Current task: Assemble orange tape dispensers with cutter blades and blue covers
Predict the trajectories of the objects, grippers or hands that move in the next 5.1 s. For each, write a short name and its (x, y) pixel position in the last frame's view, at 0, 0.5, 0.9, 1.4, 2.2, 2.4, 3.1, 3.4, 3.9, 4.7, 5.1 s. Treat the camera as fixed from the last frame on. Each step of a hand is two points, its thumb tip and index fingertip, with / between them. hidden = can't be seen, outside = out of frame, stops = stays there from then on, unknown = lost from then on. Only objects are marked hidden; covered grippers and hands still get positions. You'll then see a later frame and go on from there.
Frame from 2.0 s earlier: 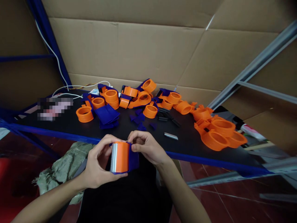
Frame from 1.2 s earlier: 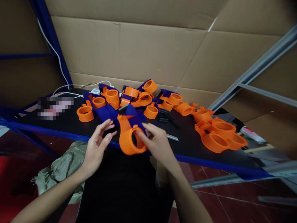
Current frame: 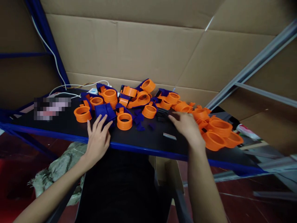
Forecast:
orange tape dispenser body: (213, 141) (204, 135) (200, 129) (130, 166) (124, 176) (125, 180) (126, 181) (125, 183) (128, 183) (127, 182) (131, 176)
serrated metal cutter blade: (170, 136) (170, 136) (170, 136) (171, 134) (172, 133) (159, 135) (128, 144) (125, 145) (128, 145) (127, 143) (125, 139)
black plastic roller: hidden hidden hidden hidden hidden hidden hidden hidden (174, 123) (172, 126) (137, 143)
left hand: (107, 132)/(113, 121) (111, 135)/(117, 126) (117, 145)/(122, 138) (122, 142)/(126, 135) (128, 147)/(130, 145) (130, 150)/(132, 150) (130, 151)/(132, 150) (130, 152)/(133, 149) (128, 148)/(134, 148) (127, 147)/(131, 146) (127, 146)/(130, 142)
right hand: (169, 116)/(171, 114) (198, 129)/(207, 128) (198, 126)/(203, 122) (153, 151)/(146, 137) (170, 133)/(174, 136) (157, 136)/(157, 137) (131, 146)/(126, 145) (128, 146)/(124, 147) (180, 125)/(181, 123) (176, 127)/(174, 122) (145, 143)/(138, 136)

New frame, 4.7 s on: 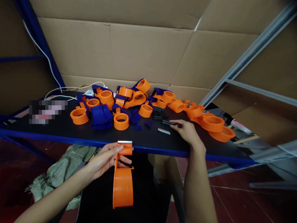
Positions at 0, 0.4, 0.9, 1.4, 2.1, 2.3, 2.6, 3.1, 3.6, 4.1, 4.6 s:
orange tape dispenser body: (123, 178) (126, 172) (125, 166) (119, 166) (113, 169) (113, 173) (113, 174) (112, 175) (112, 175) (113, 173) (110, 174)
serrated metal cutter blade: (125, 142) (123, 138) (118, 135) (116, 133) (113, 135) (115, 137) (116, 137) (117, 139) (118, 139) (114, 136) (114, 138)
black plastic roller: (169, 123) (134, 142) (120, 139) (117, 136) (113, 138) (116, 141) (116, 141) (118, 142) (118, 142) (114, 140) (115, 141)
small blue end cap: (148, 126) (148, 126) (148, 126) (148, 126) (148, 128) (148, 128) (148, 129) (145, 136) (141, 140) (122, 140) (123, 143)
left hand: (124, 146)/(129, 145) (124, 145)/(127, 141) (122, 143)/(124, 139) (118, 140)/(120, 139) (117, 142)/(121, 141) (119, 145)/(122, 140) (120, 145)/(123, 141) (122, 146)/(124, 142) (122, 147)/(124, 143) (119, 144)/(118, 143) (119, 145)/(119, 145)
right hand: (172, 124)/(171, 120) (141, 141)/(135, 135) (126, 139)/(128, 143) (126, 140)/(123, 135) (149, 130)/(146, 123) (154, 129)/(148, 122) (151, 130)/(148, 127) (147, 137)/(144, 135) (142, 145)/(137, 137) (123, 147)/(120, 135) (122, 150)/(119, 139)

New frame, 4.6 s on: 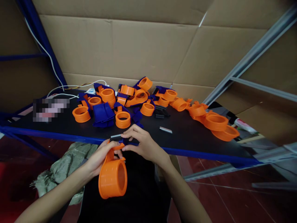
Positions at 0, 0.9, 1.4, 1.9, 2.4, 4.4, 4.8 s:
orange tape dispenser body: (112, 172) (116, 173) (118, 170) (123, 162) (124, 154) (118, 168) (121, 162)
serrated metal cutter blade: (116, 136) (115, 135) (115, 135) (109, 134) hidden hidden hidden
small blue end cap: (125, 141) (123, 142) (124, 142) (120, 136) hidden (112, 142) (107, 137)
blue plastic cover: hidden hidden (102, 112) (102, 112) (102, 112) hidden (121, 110)
left hand: (121, 143)/(121, 143) (121, 143)/(120, 142) (118, 147)/(122, 135) (110, 146)/(116, 129) (101, 134)/(116, 130) (118, 141)/(122, 136) (115, 135)/(122, 135)
right hand: (124, 148)/(121, 137) (125, 149)/(124, 139) (126, 148)/(127, 140) (125, 152)/(122, 139) (124, 150)/(123, 151) unknown

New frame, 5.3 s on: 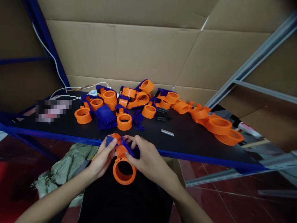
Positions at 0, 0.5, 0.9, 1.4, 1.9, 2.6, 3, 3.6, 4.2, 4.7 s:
orange tape dispenser body: (123, 163) (124, 163) (126, 164) (123, 161) (114, 170) (117, 166) (117, 172) (118, 192) (112, 157) (117, 158)
serrated metal cutter blade: hidden hidden hidden (109, 140) (105, 170) (110, 164) (110, 170) (108, 196) (100, 156) hidden
small blue end cap: (110, 141) (109, 139) (110, 140) (110, 150) (106, 188) (110, 181) (110, 189) (107, 220) (99, 166) (96, 140)
blue plastic cover: (129, 147) (128, 144) (130, 145) (129, 150) (127, 168) (127, 167) (127, 172) (128, 184) (126, 159) (118, 143)
left hand: (116, 138)/(118, 136) (116, 137)/(117, 136) (117, 138)/(118, 136) (121, 152)/(116, 136) (120, 190)/(117, 150) (121, 188)/(124, 150) (120, 195)/(123, 154) (118, 216)/(124, 173) (121, 175)/(112, 141) (105, 136)/(108, 127)
right hand: (129, 149)/(134, 148) (122, 152)/(126, 142) (125, 150)/(130, 144) (122, 158)/(128, 145) (125, 164)/(128, 152) (128, 162)/(133, 154) (129, 165)/(132, 157) (131, 179)/(134, 168) (129, 152)/(124, 146) (126, 152)/(116, 135)

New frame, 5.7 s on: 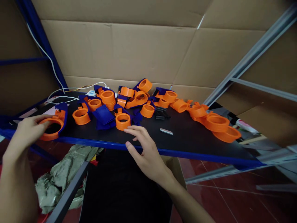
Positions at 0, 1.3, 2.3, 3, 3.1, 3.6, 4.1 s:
orange tape dispenser body: (180, 106) (184, 101) (125, 141) (112, 139) (105, 141) (120, 163) (119, 162)
right hand: (129, 142)/(124, 129) (178, 102)/(187, 95) (125, 168)/(137, 155) (128, 149)/(110, 160) (124, 144)/(109, 160) (169, 133)/(164, 130) (169, 131)/(165, 129)

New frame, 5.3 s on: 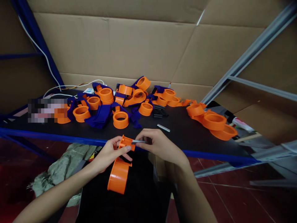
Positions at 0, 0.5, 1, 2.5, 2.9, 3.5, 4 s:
orange tape dispenser body: (120, 168) (124, 171) (123, 170) (127, 161) (125, 159) (121, 161) (112, 164)
serrated metal cutter blade: (139, 142) (135, 139) (131, 137) (120, 130) (120, 130) (118, 130) (116, 130)
black plastic roller: hidden hidden hidden (127, 133) (120, 133) (117, 133) (117, 133)
left hand: (131, 146)/(131, 143) (132, 148)/(134, 144) (130, 144)/(132, 144) (125, 138)/(122, 133) (124, 138)/(123, 132) (123, 137)/(123, 132) (117, 133)/(124, 136)
right hand: (138, 142)/(138, 142) (132, 141)/(131, 141) (137, 127)/(134, 128) (131, 134)/(130, 131) (127, 133)/(127, 132) (124, 133)/(125, 133) (137, 129)/(137, 127)

